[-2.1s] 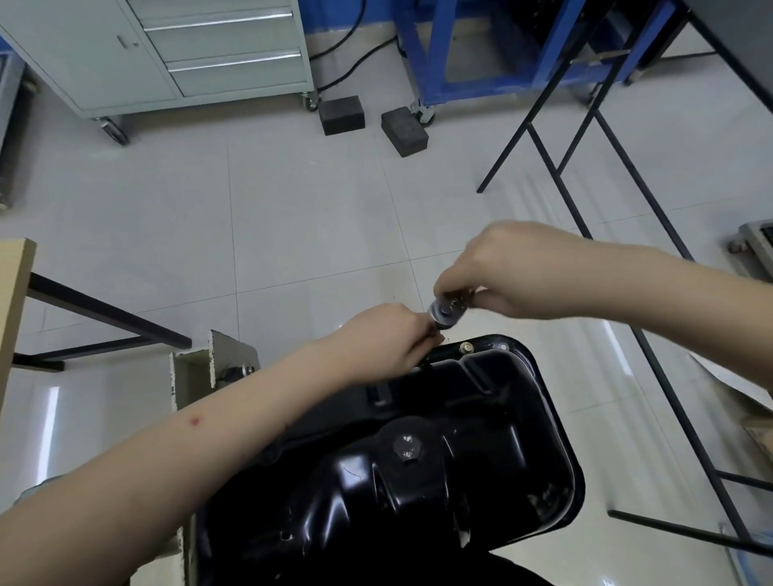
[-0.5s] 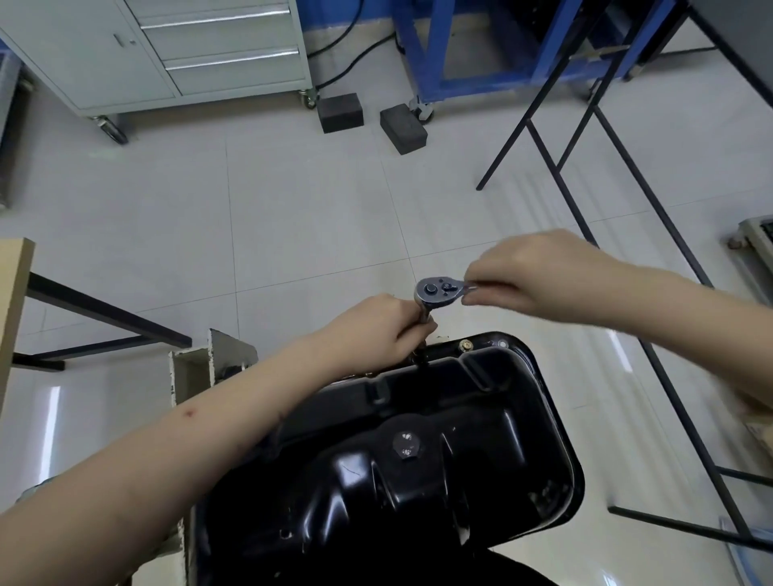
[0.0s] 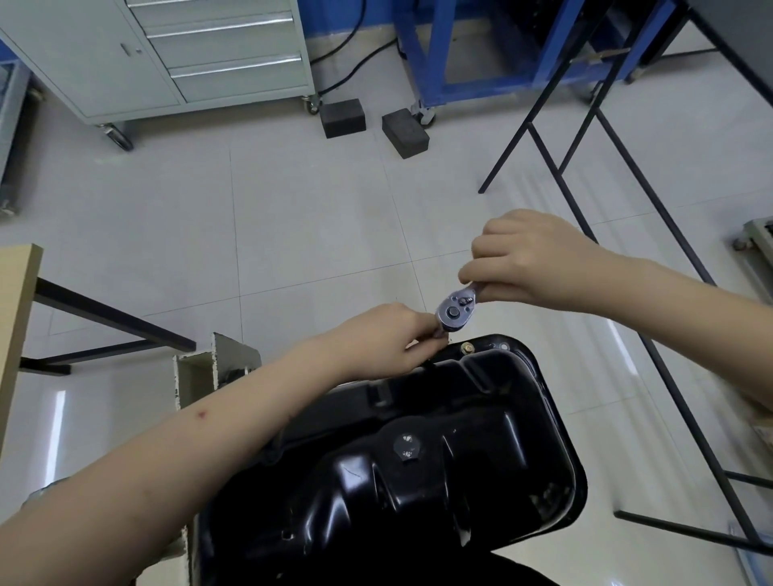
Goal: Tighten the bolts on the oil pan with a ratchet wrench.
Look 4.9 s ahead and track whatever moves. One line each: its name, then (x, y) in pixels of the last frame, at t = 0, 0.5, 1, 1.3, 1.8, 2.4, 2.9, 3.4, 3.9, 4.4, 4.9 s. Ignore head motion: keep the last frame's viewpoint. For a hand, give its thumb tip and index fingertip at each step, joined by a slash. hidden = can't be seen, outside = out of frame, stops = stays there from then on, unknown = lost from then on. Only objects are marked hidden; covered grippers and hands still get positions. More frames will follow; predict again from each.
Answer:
ratchet wrench with red handle and socket extension: (461, 302) (472, 326) (438, 300) (478, 313) (472, 333) (456, 306) (466, 317) (449, 299) (469, 314) (460, 291) (470, 304)
left hand: (443, 334)/(428, 340) (439, 338)/(435, 342) (439, 344)/(429, 350) (442, 349)/(444, 350) (442, 348)/(441, 349) (450, 336)/(435, 350) (443, 323)/(421, 345) (445, 333)/(415, 356) (439, 318)/(429, 326) (452, 339)/(429, 342) (440, 325)/(430, 331)
right hand: (462, 289)/(476, 281) (470, 352)/(505, 360) (438, 278)/(422, 260) (473, 308)/(491, 292) (477, 362)/(521, 365) (448, 286)/(488, 271) (485, 361)/(521, 363) (439, 247)/(439, 234) (497, 370)/(523, 372) (468, 246)/(436, 243) (504, 313)/(531, 315)

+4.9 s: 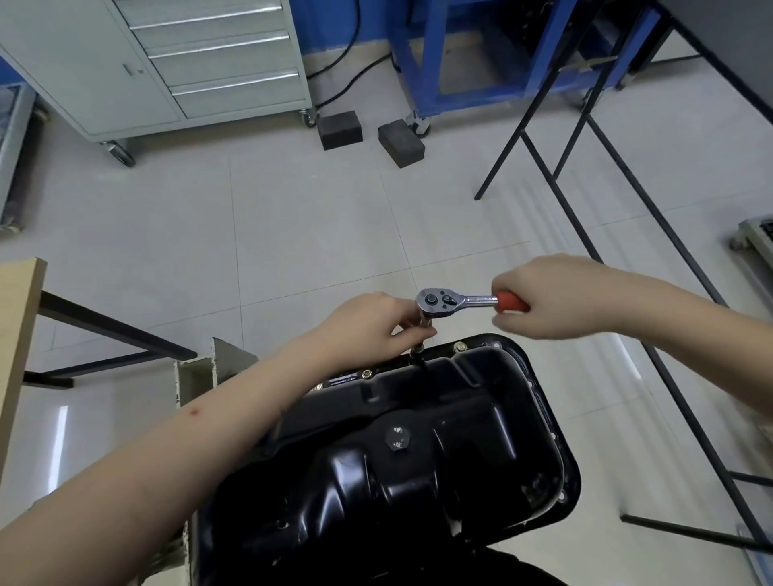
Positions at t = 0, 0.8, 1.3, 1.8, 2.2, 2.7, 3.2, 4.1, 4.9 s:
ratchet wrench with red handle and socket extension: (459, 302) (464, 297) (474, 317) (463, 295) (463, 295) (472, 331) (453, 286) (466, 328) (501, 253)
left hand: (430, 324)/(422, 330) (444, 332)/(432, 344) (438, 328)/(432, 331) (433, 324)/(425, 329) (435, 334)/(430, 339) (434, 335)/(432, 333) (423, 322)/(418, 326) (430, 346)/(428, 351) (483, 297)/(474, 312)
right hand: (491, 310)/(516, 311) (454, 248)/(430, 240) (499, 363)/(533, 366) (503, 289)/(474, 302) (477, 259)/(459, 251) (500, 391)/(530, 394) (502, 302)/(488, 311) (480, 348)/(520, 339) (513, 257)/(512, 266)

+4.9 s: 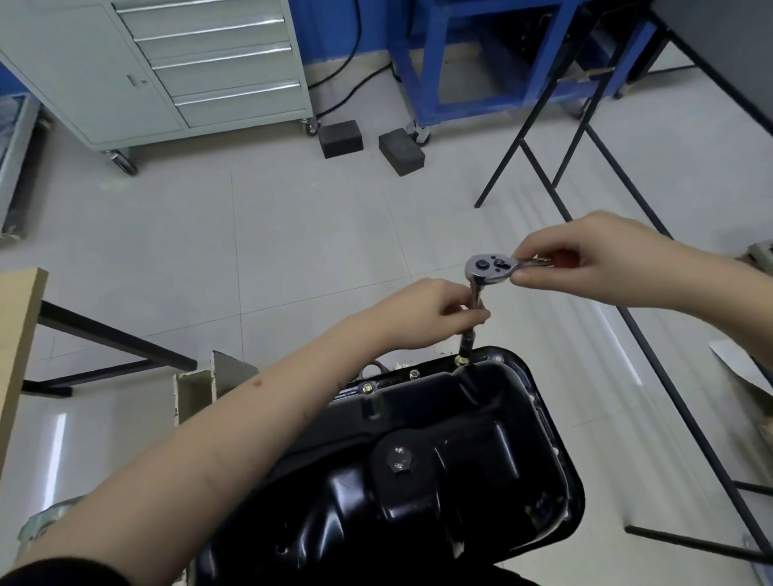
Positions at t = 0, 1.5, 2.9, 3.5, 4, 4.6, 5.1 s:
ratchet wrench with red handle and socket extension: (501, 267) (512, 307) (507, 317) (512, 313) (505, 302) (512, 312) (511, 310)
left hand: (483, 311)/(475, 325) (499, 336)/(470, 345) (504, 325)/(480, 330) (503, 325)/(477, 336) (497, 318)/(465, 332) (494, 322)/(470, 334) (496, 331)/(476, 339)
right hand: (513, 273)/(512, 281) (500, 318)/(489, 295) (524, 309)/(504, 304) (513, 312)/(504, 302) (489, 312)/(513, 294) (480, 326)/(508, 292) (484, 324)/(494, 284)

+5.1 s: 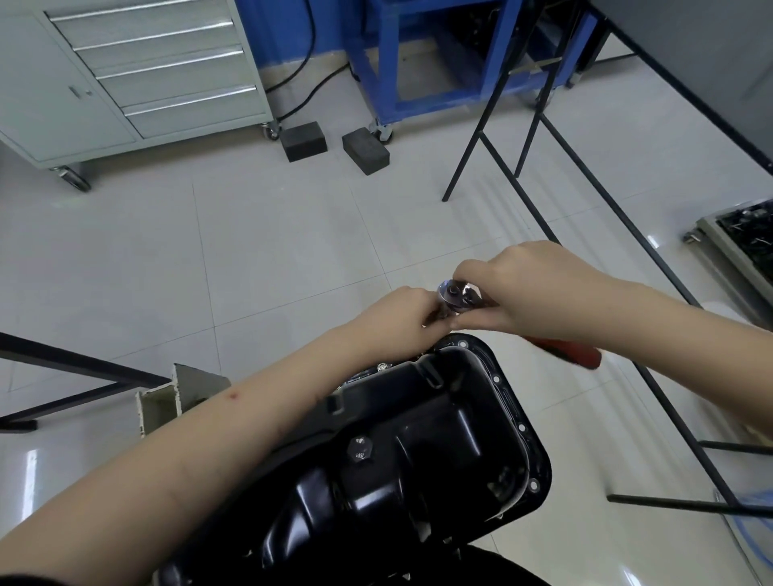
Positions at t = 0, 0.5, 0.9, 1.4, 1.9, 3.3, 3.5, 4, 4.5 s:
ratchet wrench with red handle and socket extension: (465, 296) (460, 301) (464, 297) (475, 318) (467, 299) (471, 318) (461, 307) stops
right hand: (438, 311)/(446, 272) (445, 296)/(430, 285) (444, 306)/(441, 286) (441, 335)/(470, 297) (443, 316)/(451, 286) (445, 347)/(477, 297) (440, 325)/(461, 300) (435, 318)/(470, 286) (448, 308)/(438, 295)

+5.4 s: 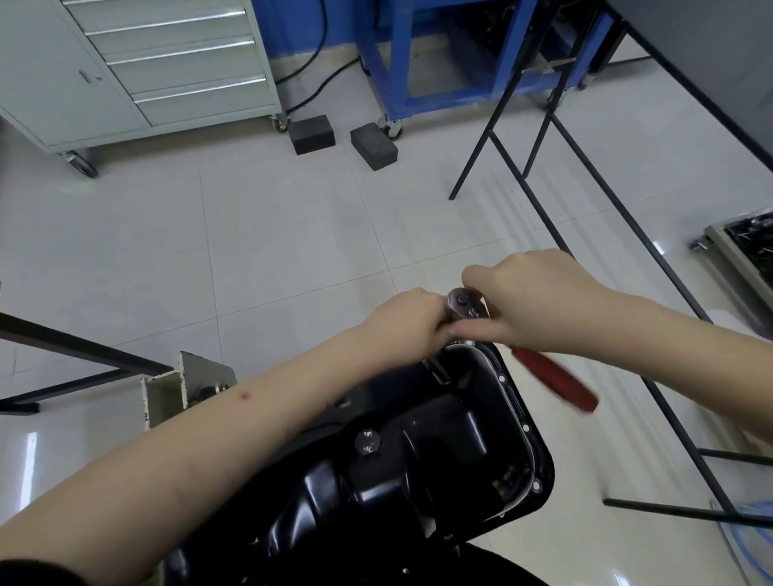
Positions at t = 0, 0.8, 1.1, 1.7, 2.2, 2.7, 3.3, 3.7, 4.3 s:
right hand: (439, 323)/(484, 297) (456, 307)/(454, 292) (443, 317)/(477, 290) (446, 328)/(471, 292) (449, 318)/(450, 294) (456, 304)/(435, 297) (457, 303)/(439, 292) (452, 313)/(472, 288) (446, 316)/(467, 291)

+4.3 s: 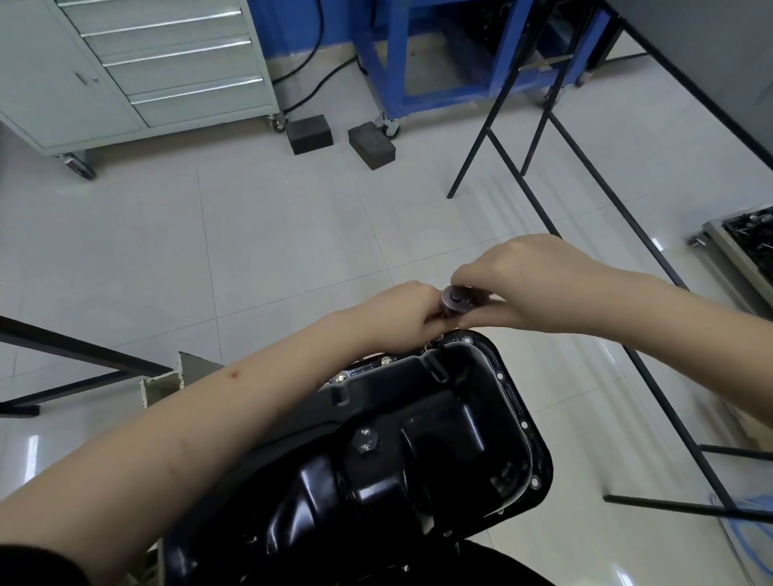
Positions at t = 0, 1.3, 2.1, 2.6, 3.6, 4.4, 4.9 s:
right hand: (443, 314)/(464, 289) (456, 303)/(442, 295) (450, 301)/(453, 283) (456, 298)/(443, 291) (447, 308)/(450, 287) (454, 303)/(452, 286) (459, 307)/(463, 289)

